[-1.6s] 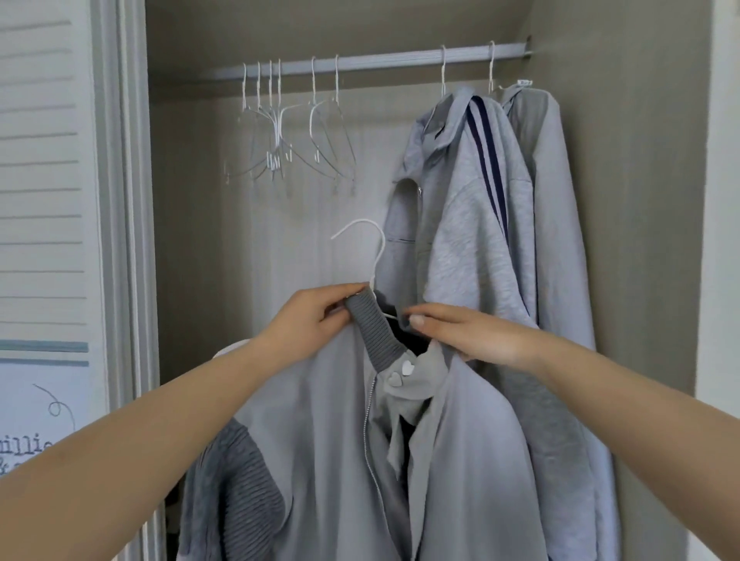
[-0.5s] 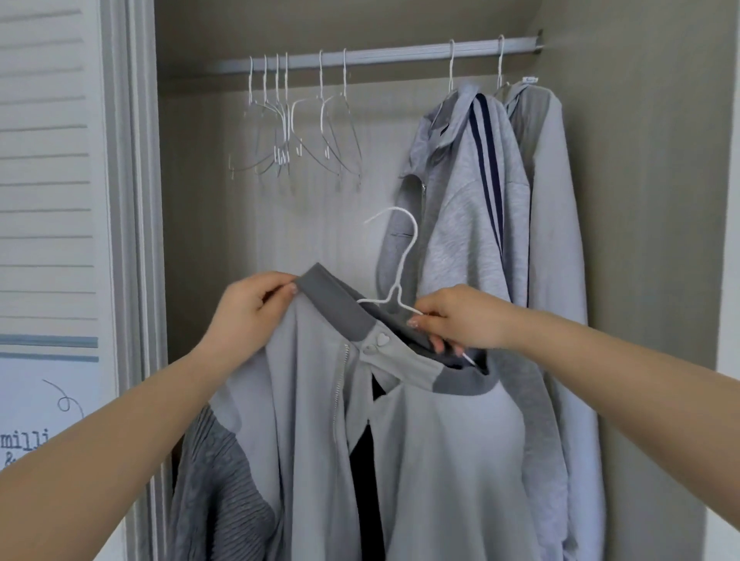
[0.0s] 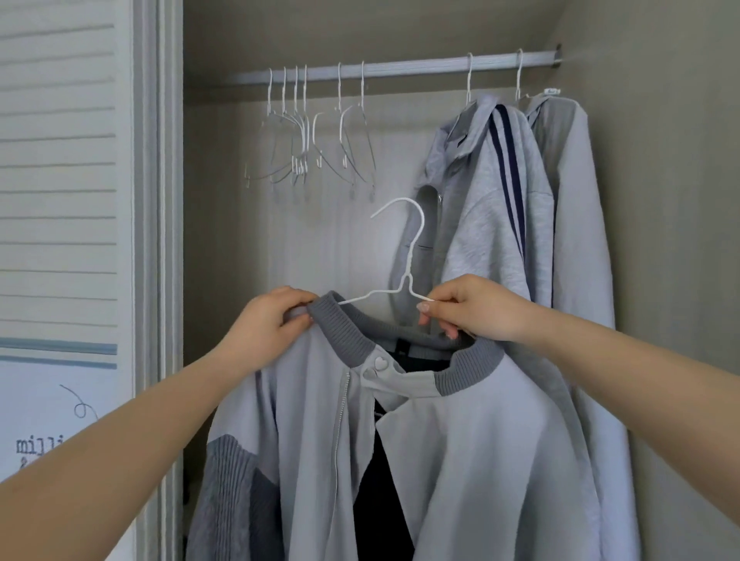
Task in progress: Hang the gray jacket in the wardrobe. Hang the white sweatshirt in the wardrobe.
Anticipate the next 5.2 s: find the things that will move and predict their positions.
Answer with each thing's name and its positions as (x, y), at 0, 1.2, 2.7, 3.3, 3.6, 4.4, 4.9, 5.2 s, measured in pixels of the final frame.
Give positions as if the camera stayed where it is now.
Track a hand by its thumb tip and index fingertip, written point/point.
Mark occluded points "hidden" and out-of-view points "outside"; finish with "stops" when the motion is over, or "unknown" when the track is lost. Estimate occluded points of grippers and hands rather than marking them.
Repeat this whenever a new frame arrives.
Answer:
gray jacket with ribbed sleeves: (387, 445) (433, 233) (443, 249) stops
white wire hanger: (407, 287) (418, 100) (456, 96) hidden hidden hidden hidden hidden
left hand: (309, 313)/(322, 302) (434, 161)/(420, 143) (364, 196)/(370, 198) unknown
right hand: (418, 299)/(421, 321) (415, 116)/(417, 122) (369, 129)/(366, 123) unknown

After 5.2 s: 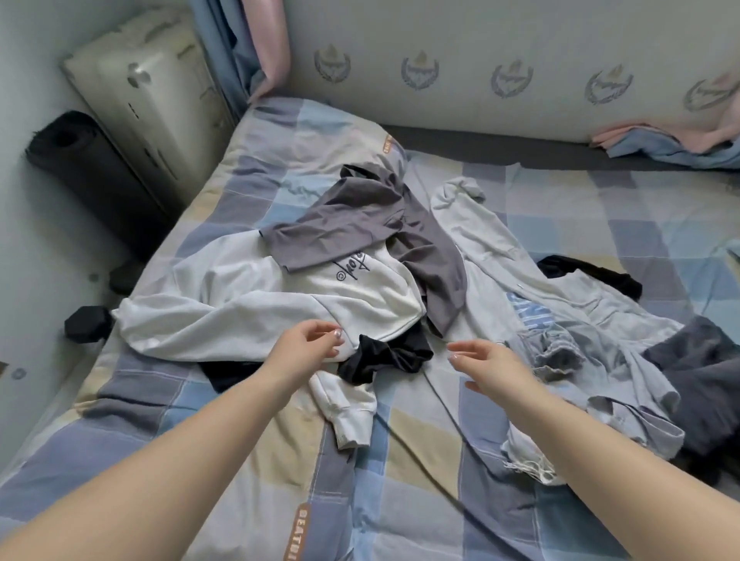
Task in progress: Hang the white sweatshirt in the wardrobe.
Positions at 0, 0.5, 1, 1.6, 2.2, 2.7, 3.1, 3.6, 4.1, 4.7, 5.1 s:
white sweatshirt: (283, 301) (283, 301) (299, 311) (290, 244) (250, 154) hidden hidden hidden hidden hidden hidden
left hand: (337, 333)/(343, 332) (379, 328)/(380, 316) (387, 316)/(389, 301) (317, 113)/(323, 126) unknown
right hand: (447, 357)/(443, 348) (404, 323)/(415, 320) (386, 307)/(382, 303) (363, 234)/(377, 186) (638, 35)/(638, 63) unknown

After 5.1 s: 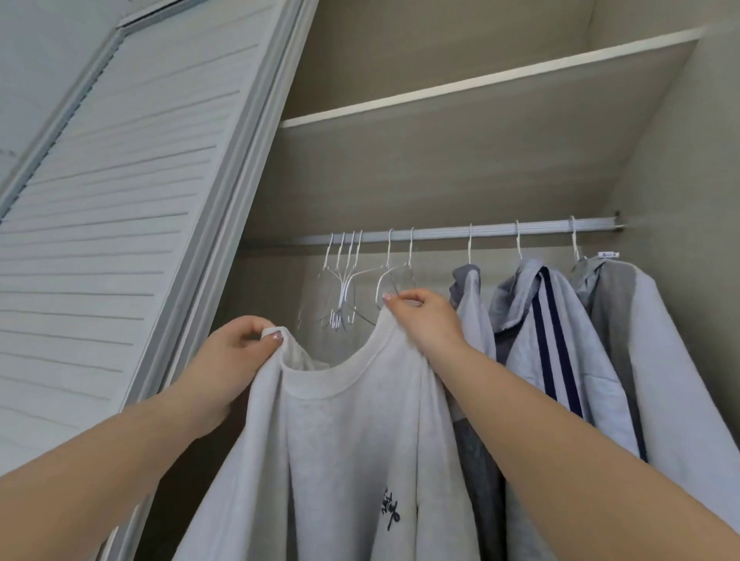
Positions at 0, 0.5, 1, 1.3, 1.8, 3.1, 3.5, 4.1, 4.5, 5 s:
white sweatshirt: (347, 457) (316, 415) (267, 412) (258, 450) outside outside outside outside outside outside
white wire hanger: (405, 278) (405, 269) (393, 249) (401, 257) (371, 364) (322, 522) (331, 514) outside outside outside
left hand: (278, 330)/(283, 338) (268, 307)/(273, 311) (274, 320)/(279, 323) (264, 331)/(268, 332) (227, 426)/(233, 430) (255, 479)/(280, 453) (276, 458)/(299, 456) outside outside outside
right hand: (383, 290)/(393, 297) (388, 286)/(381, 297) (421, 256)/(420, 270) (448, 266)/(442, 278) (614, 398)/(570, 424) outside outside outside outside outside

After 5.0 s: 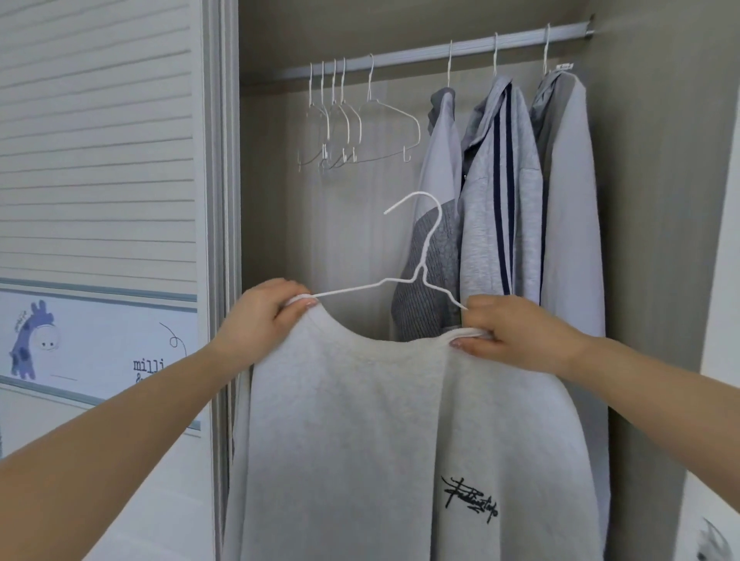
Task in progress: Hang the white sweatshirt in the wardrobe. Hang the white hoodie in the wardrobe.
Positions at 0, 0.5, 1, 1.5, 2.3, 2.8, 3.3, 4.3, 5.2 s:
white sweatshirt: (399, 445) (393, 447) (399, 396) (419, 300) (443, 240) (441, 193) (429, 204) (413, 280) hidden
white wire hanger: (416, 283) (394, 278) (376, 244) (423, 176) (426, 122) (411, 70) (406, 99) (425, 92) hidden
left hand: (305, 297)/(308, 301) (314, 300)/(321, 303) (324, 272)/(330, 274) (402, 197)/(406, 195) (438, 141)/(436, 134) (423, 116)/(423, 107) (419, 134)/(416, 125) (368, 216)/(354, 202) unknown
right hand: (455, 344)/(482, 344) (471, 356)/(482, 347) (439, 286)/(423, 289) (437, 203)/(441, 207) (426, 130)/(425, 135) (425, 77)/(428, 79) (421, 93)/(426, 96) (386, 176)/(386, 151) unknown

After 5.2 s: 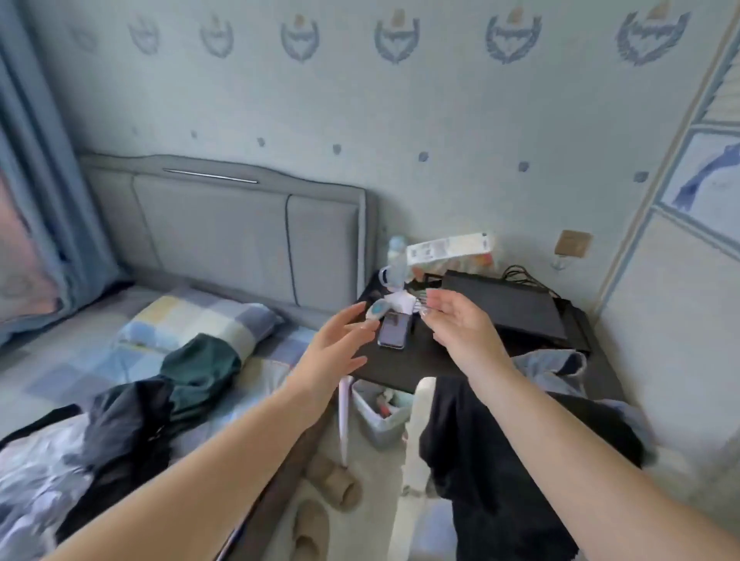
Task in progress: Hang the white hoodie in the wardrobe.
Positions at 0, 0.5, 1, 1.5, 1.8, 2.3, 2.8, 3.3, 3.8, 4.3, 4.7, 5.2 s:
white hoodie with blue lettering: (35, 463) (35, 463) (35, 463) (35, 463) (35, 463) (35, 463) outside outside outside outside outside outside
left hand: (374, 326)/(371, 306) outside outside outside outside outside outside outside outside outside outside outside
right hand: (420, 308)/(421, 291) outside outside outside outside outside outside outside outside outside outside outside

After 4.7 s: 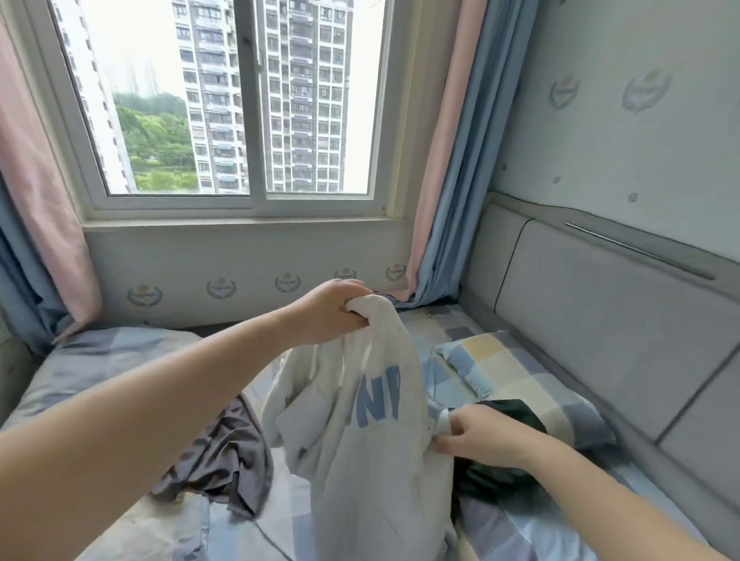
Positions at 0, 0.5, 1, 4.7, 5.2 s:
white hoodie with blue lettering: (370, 428) (385, 468) outside hidden hidden
left hand: (367, 322)/(375, 319) (422, 339)/(442, 351) (594, 538)/(613, 488) unknown
right hand: (424, 443)/(448, 456) (423, 454)/(412, 444) outside unknown

